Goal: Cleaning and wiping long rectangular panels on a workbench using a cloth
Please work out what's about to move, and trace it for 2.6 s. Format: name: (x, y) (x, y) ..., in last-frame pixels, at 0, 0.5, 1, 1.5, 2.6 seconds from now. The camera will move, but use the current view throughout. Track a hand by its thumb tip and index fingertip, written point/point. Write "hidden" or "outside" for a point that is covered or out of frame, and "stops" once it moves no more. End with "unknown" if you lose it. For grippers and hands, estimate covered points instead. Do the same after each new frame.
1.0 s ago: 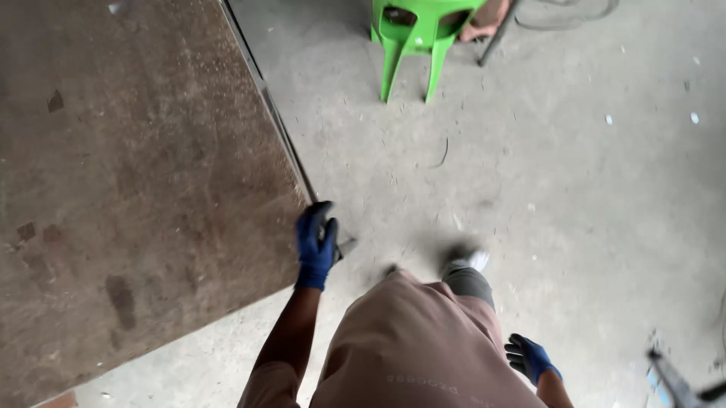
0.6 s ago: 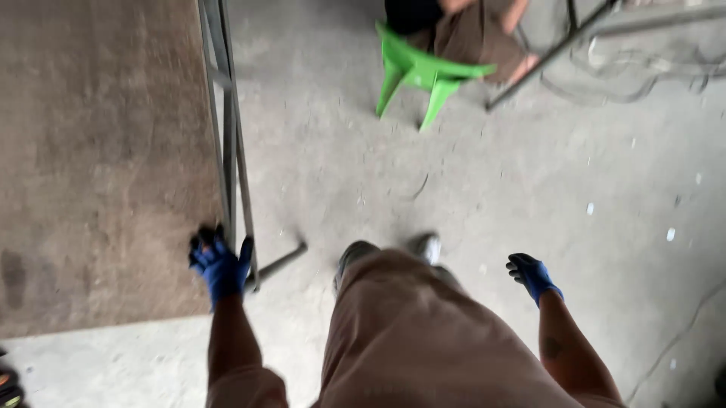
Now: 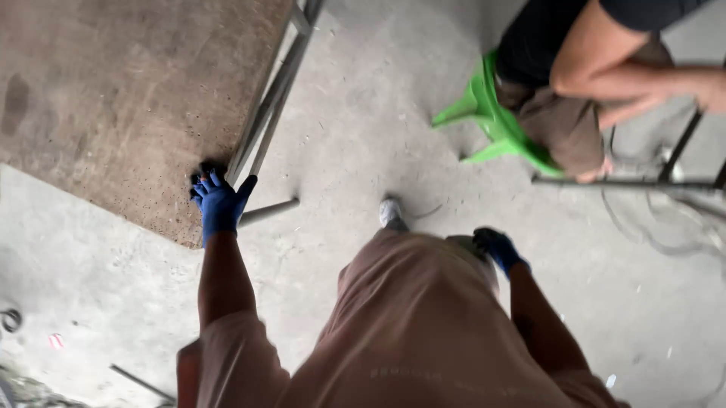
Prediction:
left hand: (255, 179)/(216, 168) (413, 291)/(396, 292) (461, 299)/(445, 297) (513, 329)/(490, 319) (521, 330)/(503, 325)
right hand: (483, 225)/(478, 223) (507, 215)/(505, 209) (511, 246)/(513, 232) (496, 276)/(501, 259) (500, 275)/(506, 260)

